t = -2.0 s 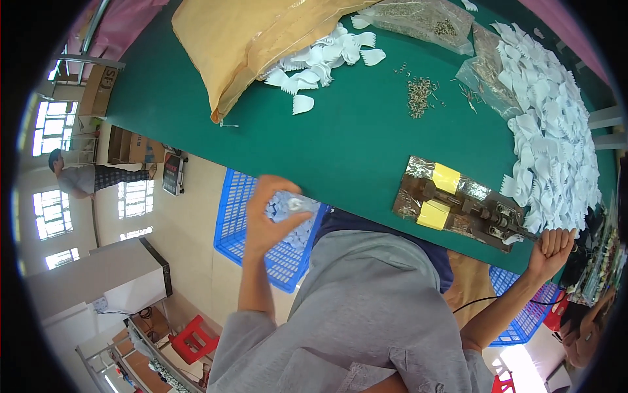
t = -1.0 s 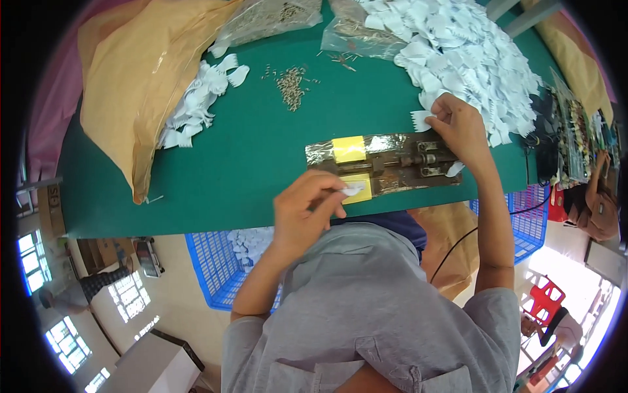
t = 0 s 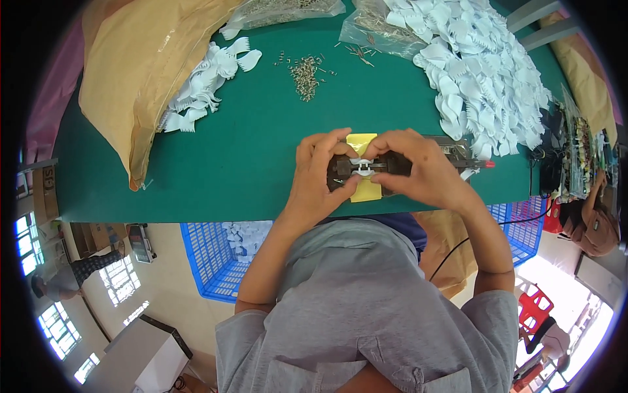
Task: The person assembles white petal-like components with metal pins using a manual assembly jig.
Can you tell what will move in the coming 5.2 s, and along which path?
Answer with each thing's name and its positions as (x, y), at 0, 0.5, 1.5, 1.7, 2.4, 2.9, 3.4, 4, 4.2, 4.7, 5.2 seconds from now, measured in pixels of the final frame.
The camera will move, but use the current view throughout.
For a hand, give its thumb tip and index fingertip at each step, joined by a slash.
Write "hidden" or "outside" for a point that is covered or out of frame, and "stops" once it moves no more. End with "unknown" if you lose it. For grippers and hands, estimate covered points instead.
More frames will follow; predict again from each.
red-handled jig lever: (483, 164) (483, 164) (483, 164) (483, 164) (483, 164) (483, 164) (483, 164) (483, 164) (483, 164) (477, 161) (508, 165)
left hand: (352, 176)/(346, 129) (356, 179)/(353, 139) (359, 176)/(360, 149) (364, 177)/(360, 159) (366, 176)/(364, 159) (367, 177)/(365, 159) (367, 177)/(361, 157) (367, 177)/(362, 159) (368, 175)/(364, 158) (362, 174)/(353, 161) (371, 174)/(358, 164)
right hand: (373, 176)/(368, 156) (395, 97)/(397, 94) (385, 166)/(381, 157) (375, 138)/(377, 131) (356, 90)/(355, 86) (360, 96)/(355, 91) (378, 164)/(374, 159) (371, 162)/(375, 151) (373, 164)/(372, 146) (486, 177)/(479, 154) (536, 142)/(521, 154)

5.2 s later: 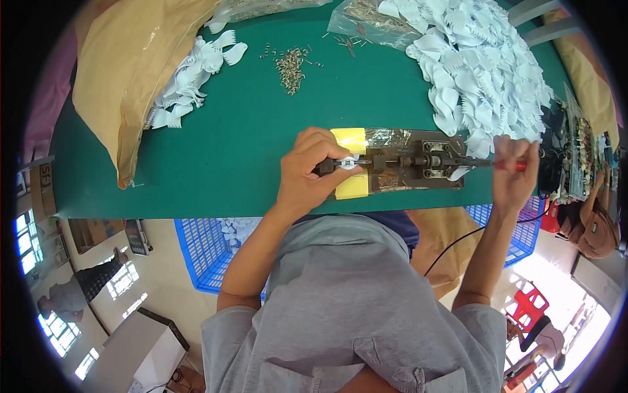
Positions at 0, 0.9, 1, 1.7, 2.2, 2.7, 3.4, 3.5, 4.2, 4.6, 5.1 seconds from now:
red-handled jig lever: (504, 165) (472, 160) (482, 164) (482, 164) (482, 164) (495, 164) (476, 162) stops
white petal-shaped clip half: (348, 166) (208, 225) hidden hidden hidden hidden hidden hidden hidden hidden hidden
white petal-shaped clip half: (348, 159) (209, 220) hidden hidden hidden hidden hidden hidden hidden hidden hidden
white petal-shaped clip half: (458, 174) (458, 174) (458, 174) (498, 143) hidden hidden hidden hidden hidden hidden hidden
white petal-shaped clip half: (234, 54) (234, 54) (234, 54) (234, 54) (234, 54) (234, 54) (234, 54) (234, 54) (294, 112) (313, 128) (335, 147)
left hand: (357, 171)/(343, 160) (208, 231)/(192, 213) (177, 232)/(162, 221) (295, 168)/(293, 152) (303, 179)/(275, 139) (327, 188)/(283, 132) (250, 119)/(243, 100) (243, 112)/(238, 95) (289, 120)/(290, 104) (372, 185)/(367, 180) (369, 170)/(368, 161)
right hand: (536, 141)/(519, 153) (483, 138)/(460, 138) (510, 143)/(500, 124) (486, 147)/(495, 129) (484, 169)/(494, 139) (482, 175)/(478, 163) (479, 116)/(492, 81) (480, 115)/(493, 79) (426, 79)/(431, 68) (449, 78)/(451, 70) (397, 114)/(385, 99)

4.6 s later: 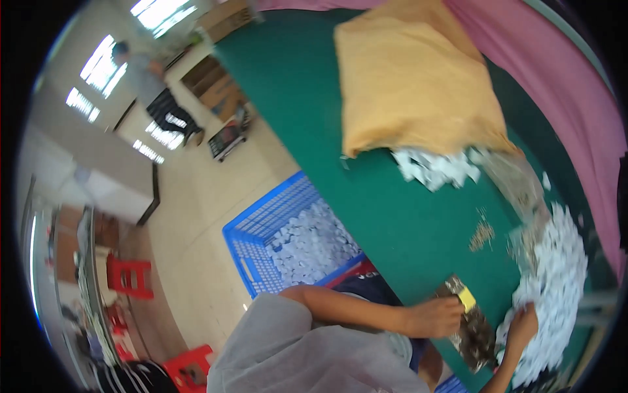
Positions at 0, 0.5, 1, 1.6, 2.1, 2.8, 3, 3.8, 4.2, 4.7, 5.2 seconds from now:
white petal-shaped clip half: (464, 276) (459, 294) (453, 312) stops
white petal-shaped clip half: hidden (490, 303) (463, 302) (457, 304) stops
left hand: (446, 329)/(448, 324) (458, 321)/(463, 316) (444, 312)/(471, 282) (441, 313)/(469, 281) (439, 311)/(456, 302) (440, 314)/(452, 303) (440, 316)/(452, 305) (441, 313)/(455, 303) stops
right hand: (522, 309)/(527, 306) (492, 307)/(494, 294) (469, 311)/(468, 309) (463, 312)/(462, 307) (452, 323)/(459, 318) (512, 261)/(513, 257) (509, 261)/(512, 260) (463, 320)/(468, 317) (493, 258)/(494, 251) (488, 264)/(489, 259) (461, 316)/(464, 311)

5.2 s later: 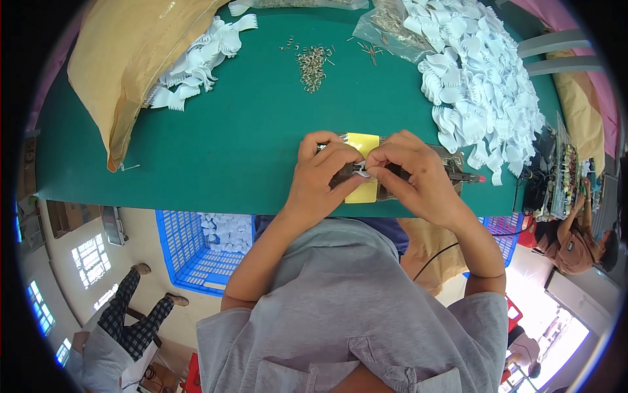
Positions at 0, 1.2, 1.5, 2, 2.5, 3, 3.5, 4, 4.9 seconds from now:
white petal-shaped clip half: (363, 174) (362, 175) (354, 172) (355, 170) (220, 241) hidden hidden hidden hidden
white petal-shaped clip half: (362, 164) (363, 166) (354, 164) (356, 163) (217, 234) hidden hidden hidden hidden
white petal-shaped clip half: hidden hidden hidden hidden hidden (201, 87) (278, 143) (366, 199) (361, 175)
white petal-shaped clip half: hidden hidden hidden hidden hidden hidden hidden (432, 91) (356, 151)
left hand: (360, 179)/(358, 161) (367, 178)/(362, 165) (359, 175)/(355, 164) (363, 174)/(358, 164) (216, 228)/(201, 203) (213, 89)/(200, 92) (266, 155)/(263, 143) (352, 210)/(361, 202) (347, 178)/(344, 135)
right hand: (375, 172)/(373, 165) (460, 159)/(458, 148) (492, 166)/(488, 164) (524, 160)/(504, 183) (505, 161)/(500, 174) (505, 163)/(499, 175) (481, 119)/(480, 113) (430, 94)/(430, 85) (371, 155)/(366, 147)

